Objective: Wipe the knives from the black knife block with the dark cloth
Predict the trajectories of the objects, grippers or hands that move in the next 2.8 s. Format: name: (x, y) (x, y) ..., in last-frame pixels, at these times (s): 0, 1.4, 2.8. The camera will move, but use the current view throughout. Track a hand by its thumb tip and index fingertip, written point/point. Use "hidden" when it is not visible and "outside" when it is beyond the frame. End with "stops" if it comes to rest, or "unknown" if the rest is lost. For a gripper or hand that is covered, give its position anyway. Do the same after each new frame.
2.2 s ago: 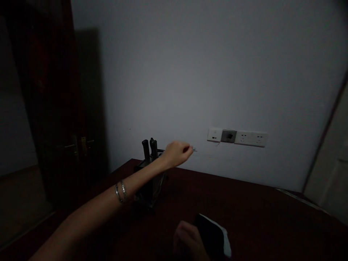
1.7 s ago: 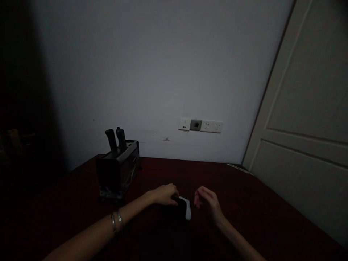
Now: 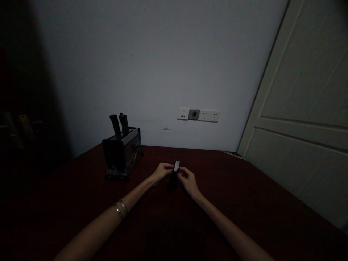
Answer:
dark cloth with pale edge: (174, 175) (197, 170) (273, 210)
left hand: (177, 171)/(178, 171) (184, 165)/(182, 157) (264, 221)/(270, 209)
right hand: (177, 174)/(176, 171) (209, 161)/(207, 162) (267, 206)/(266, 192)

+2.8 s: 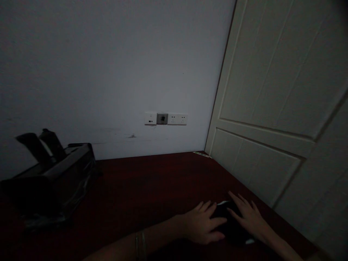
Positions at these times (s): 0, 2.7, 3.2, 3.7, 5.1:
black knife block: (54, 186) (200, 164) (208, 167) stops
black-handled cleaver: (35, 149) (203, 136) (212, 140) stops
left hand: (224, 240)/(229, 221) (188, 143)/(200, 145) unknown
right hand: (228, 209)/(226, 193) (204, 146)/(201, 146) (212, 151)/(208, 151) (211, 152)/(209, 151) (154, 183)/(158, 176)

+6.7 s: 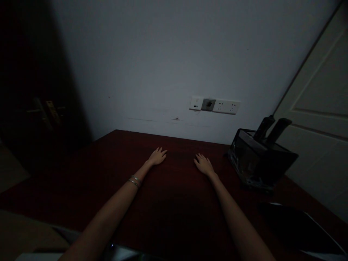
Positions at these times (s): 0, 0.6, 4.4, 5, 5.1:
black knife block: (262, 159) (262, 159) (136, 138) stops
black-handled cleaver: (278, 130) (278, 130) (132, 114) stops
left hand: (166, 155)/(167, 150) (178, 144)/(180, 143) (126, 119)/(130, 119) (170, 103)/(176, 105) (210, 129)/(217, 134)
right hand: (195, 160)/(196, 155) (198, 164)/(193, 161) (151, 126)/(150, 125) (225, 147)/(222, 145) (251, 161)/(247, 159)

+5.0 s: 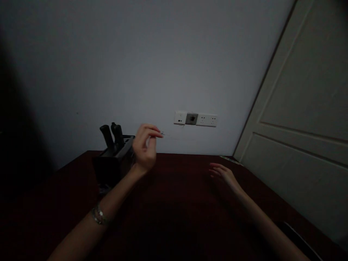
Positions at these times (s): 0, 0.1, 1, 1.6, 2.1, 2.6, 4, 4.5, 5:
dark cloth with pale edge: (298, 241) (298, 241) (302, 244) (201, 208) (99, 232) (90, 245) (97, 237) stops
left hand: (156, 137)/(163, 140) (202, 161)/(209, 166) (271, 255)/(270, 250) (174, 204)/(180, 205) (65, 236)/(82, 234) (55, 254)/(66, 251) (108, 142)/(111, 137) stops
right hand: (214, 168)/(211, 166) (240, 181)/(235, 178) (298, 234)/(291, 224) (203, 199)/(200, 188) (122, 222)/(124, 201) (116, 238)/(118, 210) (173, 195)/(170, 196) stops

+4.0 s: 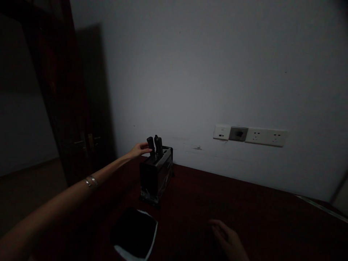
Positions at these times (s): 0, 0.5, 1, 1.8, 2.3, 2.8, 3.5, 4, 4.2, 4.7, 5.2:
black-handled cleaver: (151, 146) (152, 147) (152, 145) (150, 137) (147, 133) (141, 126) (178, 156) (221, 190) (229, 195) (239, 217) (233, 207)
left hand: (152, 150)/(154, 146) (153, 149)/(155, 146) (153, 148)/(155, 144) (150, 133)/(152, 130) (148, 122)/(150, 119) (140, 106)/(143, 103) (181, 133)/(184, 126) (226, 191)/(227, 181) (229, 198)/(232, 191) (231, 225)/(252, 226) (232, 241)/(245, 242)
right hand: (212, 226)/(207, 225) (211, 227)/(207, 225) (211, 227)/(207, 225) (211, 227)/(207, 225) (211, 227)/(207, 225) (211, 225)/(208, 223) (245, 201)/(233, 204) (244, 204)/(229, 214) (240, 202)/(229, 213) (240, 199)/(236, 208) (232, 208)/(227, 217)

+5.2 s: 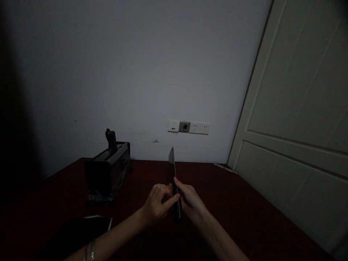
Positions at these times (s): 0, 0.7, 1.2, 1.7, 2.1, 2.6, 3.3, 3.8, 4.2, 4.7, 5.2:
dark cloth with pale edge: (82, 232) (82, 232) (82, 232) (115, 222) (163, 154) (179, 183) (181, 183) (182, 175) (181, 174) stops
black-handled cleaver: (175, 178) (176, 179) (179, 183) (178, 190) (176, 192) (182, 195) (182, 198) (180, 197) (178, 198) stops
left hand: (172, 200)/(180, 196) (120, 221)/(133, 214) unknown
right hand: (173, 177)/(170, 186) (181, 184)/(179, 189) (187, 193)/(185, 197) (187, 199)/(182, 205) (186, 201)/(181, 208) (188, 200)/(182, 207) (187, 200)/(182, 209) (188, 201)/(183, 210) (187, 202)/(181, 213) (186, 204)/(182, 216) (186, 205)/(182, 216)

